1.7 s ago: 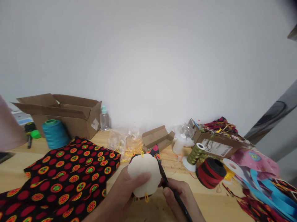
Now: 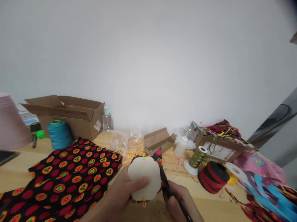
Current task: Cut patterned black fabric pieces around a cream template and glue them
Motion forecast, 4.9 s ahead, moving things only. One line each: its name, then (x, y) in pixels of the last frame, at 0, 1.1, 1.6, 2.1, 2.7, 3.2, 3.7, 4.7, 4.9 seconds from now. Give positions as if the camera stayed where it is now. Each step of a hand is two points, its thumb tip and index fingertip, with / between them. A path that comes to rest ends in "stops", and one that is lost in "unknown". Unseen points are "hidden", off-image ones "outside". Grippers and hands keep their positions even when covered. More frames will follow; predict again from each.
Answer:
cream template with patterned fabric backing: (144, 178) (142, 179) (141, 178) (140, 179) (139, 179) (140, 182) stops
black scissors: (167, 187) (170, 189) (170, 191) (172, 193) (172, 195) (172, 196) (171, 194) (169, 191) (168, 191)
left hand: (152, 178)/(154, 169) (148, 181)/(150, 171) (147, 181)/(150, 170) (146, 183)/(148, 167) (144, 182)/(148, 167) (144, 188)/(146, 169) (145, 187)/(148, 171) (145, 187)/(150, 172) (145, 186)/(151, 173)
right hand: (169, 197)/(158, 190) (168, 195)/(160, 193) (169, 200)/(162, 196) (167, 204)/(164, 199) unknown

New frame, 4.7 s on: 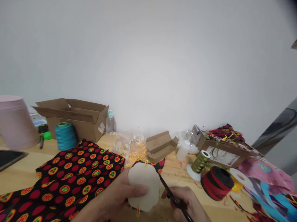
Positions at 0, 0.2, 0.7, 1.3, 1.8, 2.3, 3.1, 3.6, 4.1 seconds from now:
cream template with patterned fabric backing: (144, 186) (144, 185) (145, 186) (145, 185) (146, 185) (147, 187) (144, 186) (143, 180) (150, 187)
black scissors: (172, 196) (170, 195) (172, 197) (172, 196) (172, 196) (172, 196) (172, 197) (171, 195) (176, 187)
left hand: (148, 191)/(153, 176) (148, 189)/(154, 176) (150, 190)/(154, 175) (149, 189)/(153, 177) (151, 190)/(154, 177) (152, 192)/(156, 179) (150, 192)/(152, 176) (148, 184)/(150, 170) (154, 189)/(155, 177)
right hand: (168, 216)/(163, 201) (166, 209)/(161, 200) (166, 211)/(165, 202) (174, 214)/(165, 197) (170, 205)/(163, 192) (166, 206)/(164, 201) (176, 216)/(168, 197) (174, 212)/(165, 197) (162, 195)/(162, 185)

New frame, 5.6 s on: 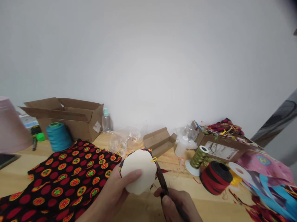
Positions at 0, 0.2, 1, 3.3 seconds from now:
left hand: (142, 168)/(142, 154) (143, 167)/(145, 160) (143, 167)/(146, 160) (143, 172)/(143, 157)

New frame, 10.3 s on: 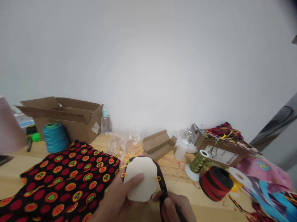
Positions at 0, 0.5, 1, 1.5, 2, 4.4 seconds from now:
cream template with patterned fabric backing: (141, 179) (140, 178) (139, 179) (135, 180) (134, 178) (136, 181)
left hand: (145, 171)/(144, 161) (145, 170)/(137, 156) (145, 173)/(140, 159) (139, 175)/(139, 160) (139, 173)/(135, 155) (140, 175)/(138, 164)

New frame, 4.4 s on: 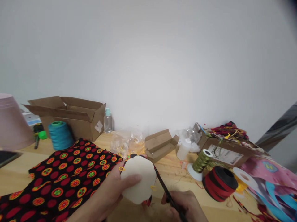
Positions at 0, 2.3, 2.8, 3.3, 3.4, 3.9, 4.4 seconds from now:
cream template with patterned fabric backing: (138, 179) (144, 186) (144, 185) (144, 186) (143, 184) (141, 181) (144, 186)
black scissors: (169, 197) (169, 197) (169, 197) (169, 197) (173, 193) (175, 188) (172, 195)
left hand: (143, 174)/(140, 163) (151, 182)/(148, 168) (151, 180)/(149, 165) (151, 182)/(148, 167) (149, 180)/(146, 164) (146, 178)/(144, 165) (149, 182)/(150, 170)
right hand: (163, 207)/(163, 208) (166, 207)/(158, 200) unknown

